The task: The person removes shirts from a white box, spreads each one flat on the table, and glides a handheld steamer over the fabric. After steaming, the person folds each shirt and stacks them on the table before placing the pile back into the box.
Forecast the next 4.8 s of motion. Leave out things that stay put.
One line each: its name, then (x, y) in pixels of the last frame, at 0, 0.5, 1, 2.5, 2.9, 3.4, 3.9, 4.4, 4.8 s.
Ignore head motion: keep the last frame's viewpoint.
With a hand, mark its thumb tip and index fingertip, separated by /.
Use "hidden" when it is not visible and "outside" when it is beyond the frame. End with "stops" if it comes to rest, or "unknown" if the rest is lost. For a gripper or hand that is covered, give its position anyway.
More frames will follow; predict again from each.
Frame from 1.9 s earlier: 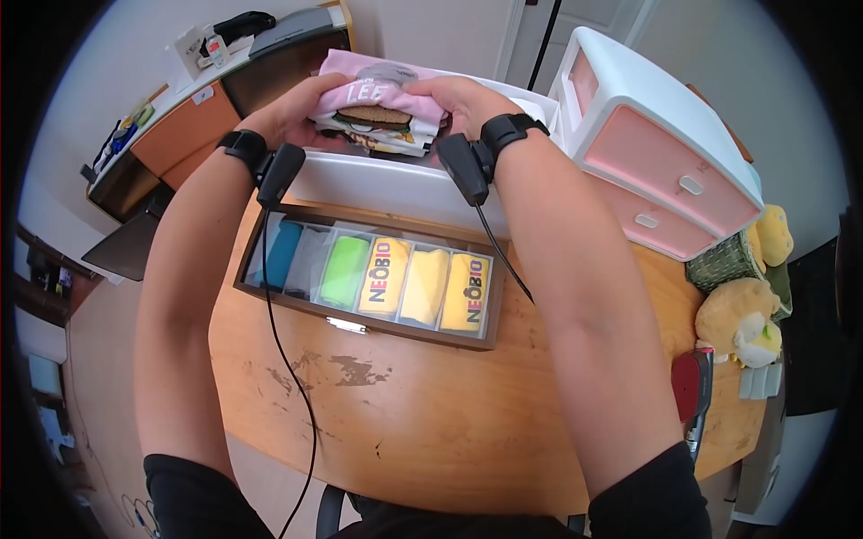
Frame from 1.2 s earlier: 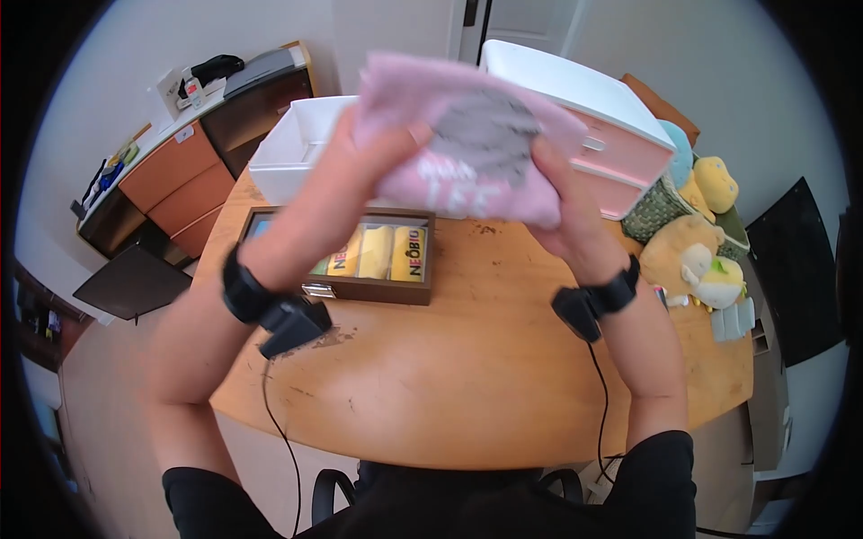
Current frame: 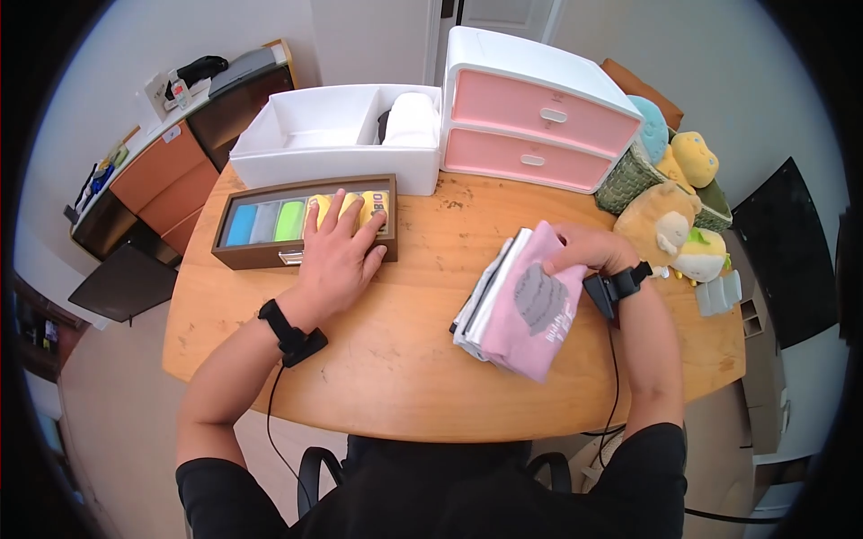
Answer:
pink T-shirt: (534, 300) (524, 296) (405, 317) (230, 293) (223, 329) (219, 371) stops
navy T-shirt with wireframe bear print: hidden hidden (479, 276) (406, 323) (442, 327) (451, 325) (510, 310) (510, 311) (526, 313)
white T-shirt with burger print: hidden hidden (444, 313) (240, 297) (242, 292) (252, 320) (263, 305) (247, 322) (247, 322)
striped blue cartoon T-shirt: hidden hidden (459, 304) (253, 286) (272, 287) (324, 305) (324, 321) (322, 308) (273, 303)
light gray Lee T-shirt: hidden hidden hidden (289, 313) (305, 318) (380, 309) (375, 336) (379, 302) (319, 296)
left hand: (377, 249)/(381, 212) (372, 254)/(375, 216) (410, 341)/(387, 279) (256, 332)/(235, 285) (270, 345)/(249, 307) (385, 396)/(377, 355) (272, 335)/(243, 294) (390, 378)/(389, 336) (327, 356)/(322, 327)
right hand: (545, 274)/(522, 255) (545, 292)/(543, 266) (439, 342)/(459, 261) (440, 329)/(433, 285) (470, 382)/(460, 336) (502, 339)/(487, 324) (558, 296)/(542, 294) (550, 302)/(562, 263) (602, 263)/(581, 254)

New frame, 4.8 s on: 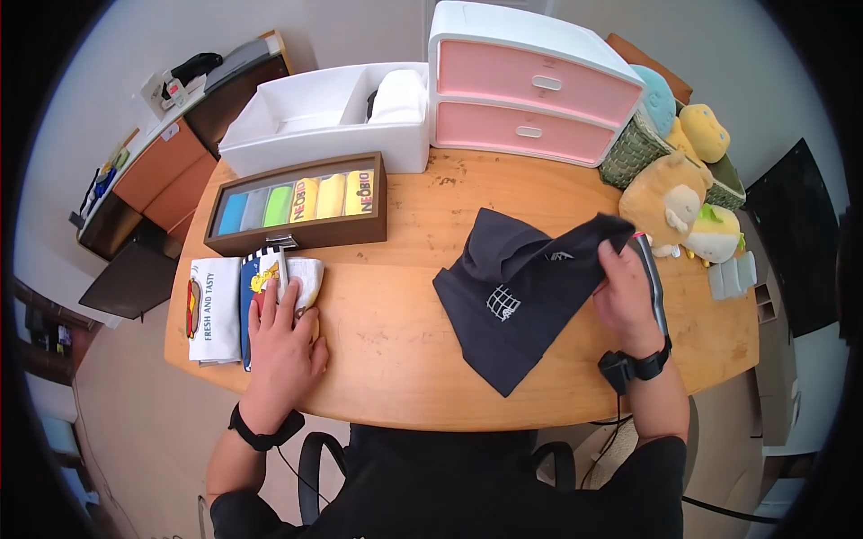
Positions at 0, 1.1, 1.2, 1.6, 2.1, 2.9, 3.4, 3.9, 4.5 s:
pink T-shirt: (215, 360) (215, 360) (215, 360) (215, 360) (215, 360) (215, 360) (215, 360) (216, 312) (211, 268)
navy T-shirt with wireframe bear print: (515, 294) (502, 260) (500, 292) stops
white T-shirt with burger print: (214, 310) (214, 310) (214, 310) (214, 310) (213, 312) (212, 315) (208, 316) (281, 279) (281, 279)
striped blue cartoon T-shirt: (264, 290) (267, 276) (287, 265) (282, 295) (229, 298) (319, 274) stops
light gray Lee T-shirt: (306, 280) (329, 322) (329, 322) (315, 372) (298, 329) (372, 336) (370, 329) (382, 320) (362, 277)
left hand: (315, 341)/(310, 312) (204, 277)/(215, 291) (227, 265)/(235, 278) (206, 286)/(212, 292) (158, 300)/(166, 297) (208, 293)/(190, 291) (192, 288)/(177, 302) (218, 340)/(209, 337) (145, 259)/(166, 263)
right hand: (603, 239)/(580, 229) (444, 294)/(438, 271) (414, 317)/(414, 291) (342, 348)/(356, 320) (322, 352)/(337, 342) (367, 278)/(394, 288) (360, 245)/(390, 254) (387, 265)/(414, 275) (288, 186)/(335, 205)

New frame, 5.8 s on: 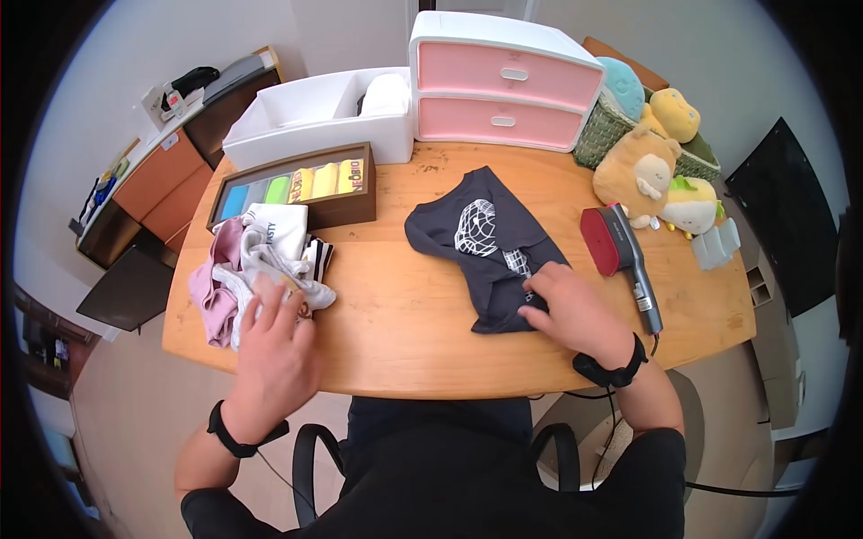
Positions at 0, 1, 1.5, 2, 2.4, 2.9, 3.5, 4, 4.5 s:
navy T-shirt with wireframe bear print: (488, 249) (468, 314) (475, 321) (476, 305) (475, 306) (477, 306) (469, 299) (473, 310) (475, 312)
light gray Lee T-shirt: (276, 280) (263, 234) stops
gray and red handheld steamer: (624, 256) (624, 256) (624, 256) (619, 241) (628, 256) (660, 254) stops
left hand: (302, 350)/(304, 330) (386, 376)/(374, 359) (426, 269)/(430, 239) (400, 254)/(402, 228) (416, 249)/(408, 238) (423, 255)/(433, 230) (416, 197)/(413, 199) (404, 263)/(412, 255) (396, 239)/(396, 230)
right hand: (525, 314)/(528, 285) (599, 304)/(597, 302) (556, 288)/(539, 270) (624, 259)/(636, 234) (638, 304)/(648, 275) (628, 295)/(632, 256) (585, 246)/(581, 241) (588, 281)/(581, 275) (583, 248)/(585, 243)

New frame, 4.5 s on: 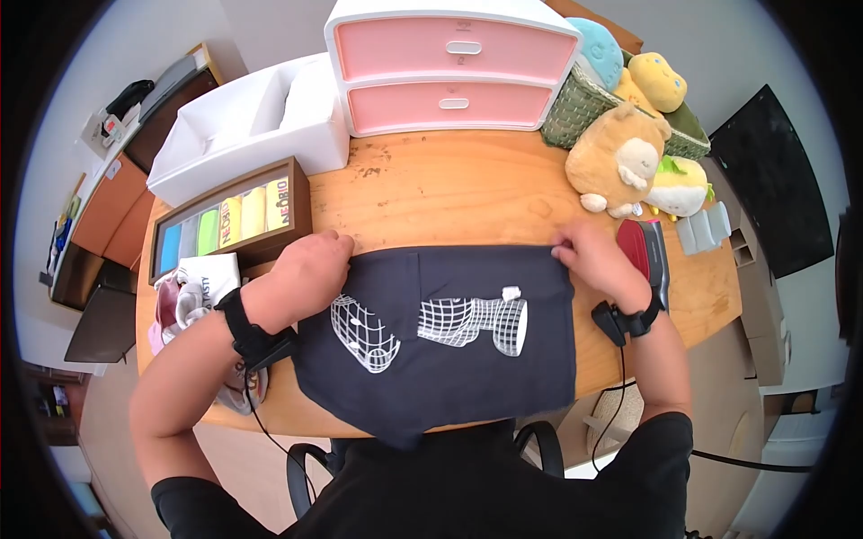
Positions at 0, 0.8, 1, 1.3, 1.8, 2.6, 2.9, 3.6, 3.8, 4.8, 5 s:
navy T-shirt with wireframe bear print: (437, 334) (443, 314) (437, 319) (437, 317) (437, 316) (438, 318) (439, 321) (437, 320) (439, 322) (444, 314) (450, 311)
left hand: (339, 267)/(337, 256) (343, 263)/(349, 246) (331, 259)/(339, 246) (327, 261)/(329, 256) (331, 264)/(326, 260) (335, 246)/(332, 242) (328, 251)/(327, 238) (316, 253)/(327, 239) (317, 256)/(329, 240) (396, 429)/(419, 408) (422, 432)/(448, 417)
right hand: (557, 252)/(558, 245) (504, 264)/(501, 248) (426, 254)/(427, 238) (420, 244)/(422, 236) (419, 235)/(423, 227) (425, 234)/(429, 223) (432, 242)/(436, 221) (445, 303)/(443, 297) (449, 305)/(451, 302) (555, 378)/(546, 356) (575, 371)/(570, 357)

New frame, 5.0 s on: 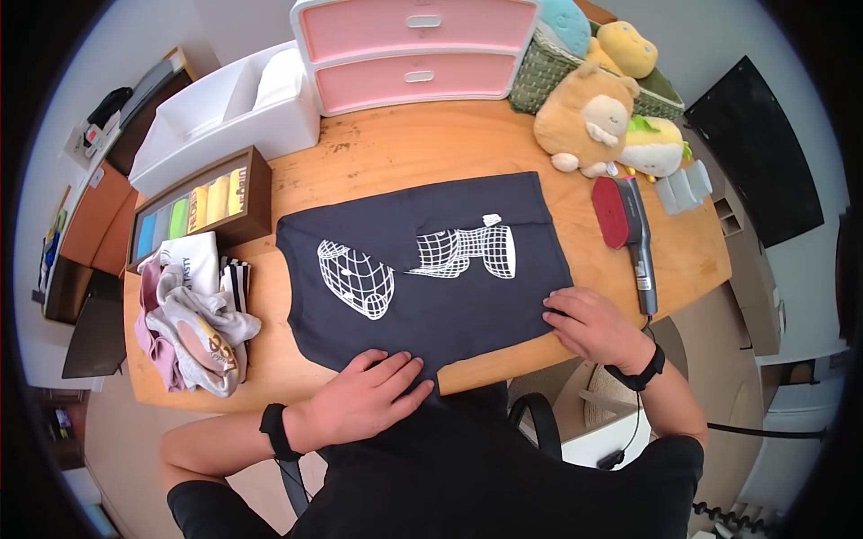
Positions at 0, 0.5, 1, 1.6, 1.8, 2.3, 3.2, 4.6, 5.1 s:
navy T-shirt with wireframe bear print: (421, 274) (423, 255) (421, 253) (424, 274) (420, 274) stops
left hand: (400, 402)/(425, 384) (392, 288)/(381, 293) (348, 329)/(336, 269) (342, 341)/(347, 303) (334, 335)/(342, 311) (331, 320)/(332, 301) (311, 367)/(317, 350) (310, 286)/(302, 265) (305, 251)/(303, 233)
right hand: (558, 332)/(550, 316) (565, 285)/(561, 279) (553, 254)/(552, 246) (550, 263)/(554, 248) (454, 328)/(437, 311) (421, 314)/(411, 306) (443, 303)/(428, 295) (461, 293)/(440, 265) (402, 230)/(400, 219)

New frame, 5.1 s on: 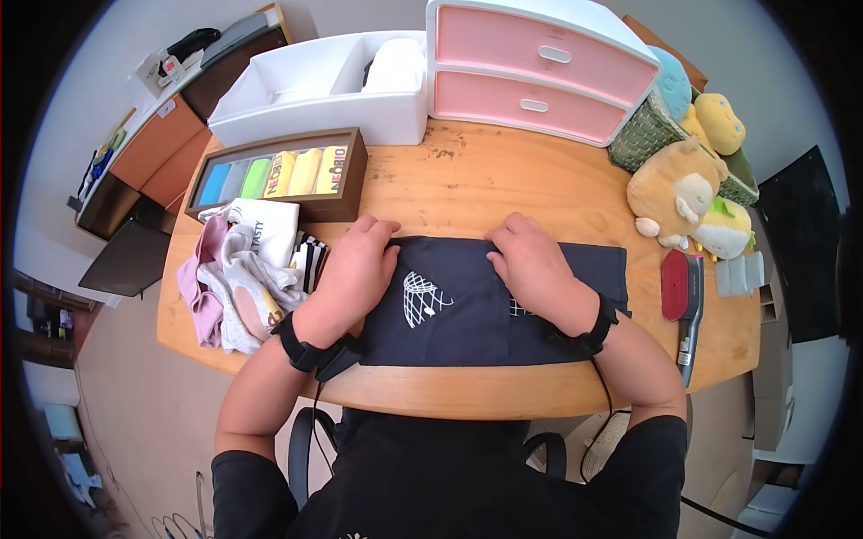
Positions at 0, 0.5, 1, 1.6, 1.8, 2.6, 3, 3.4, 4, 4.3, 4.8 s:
navy T-shirt with wireframe bear print: (488, 302) (487, 303) (486, 302) (483, 304) (484, 304) (515, 286) stops
gray and red handheld steamer: (686, 299) (686, 299) (686, 299) (686, 299) (686, 299) (687, 299) (685, 299) (687, 301) (672, 332) (664, 340) (638, 336)
left hand: (392, 251)/(393, 232) (389, 246)/(385, 241) (385, 240)/(378, 232) (378, 238)/(371, 229) (376, 240)/(371, 230) (448, 349)/(458, 290) (443, 354)/(460, 297) (498, 347)/(514, 310) (605, 315)/(599, 309) (605, 307)/(597, 303) (551, 334)/(562, 310)
right hand: (492, 257)/(493, 246) (492, 249)/(495, 247) (482, 261)/(494, 251) (456, 293)/(459, 284) (489, 283)/(485, 272) (681, 342)/(697, 331) (675, 356)/(686, 345) (671, 366)/(684, 352) (657, 401)/(678, 376) (656, 410)/(677, 385) (644, 410)/(669, 383)

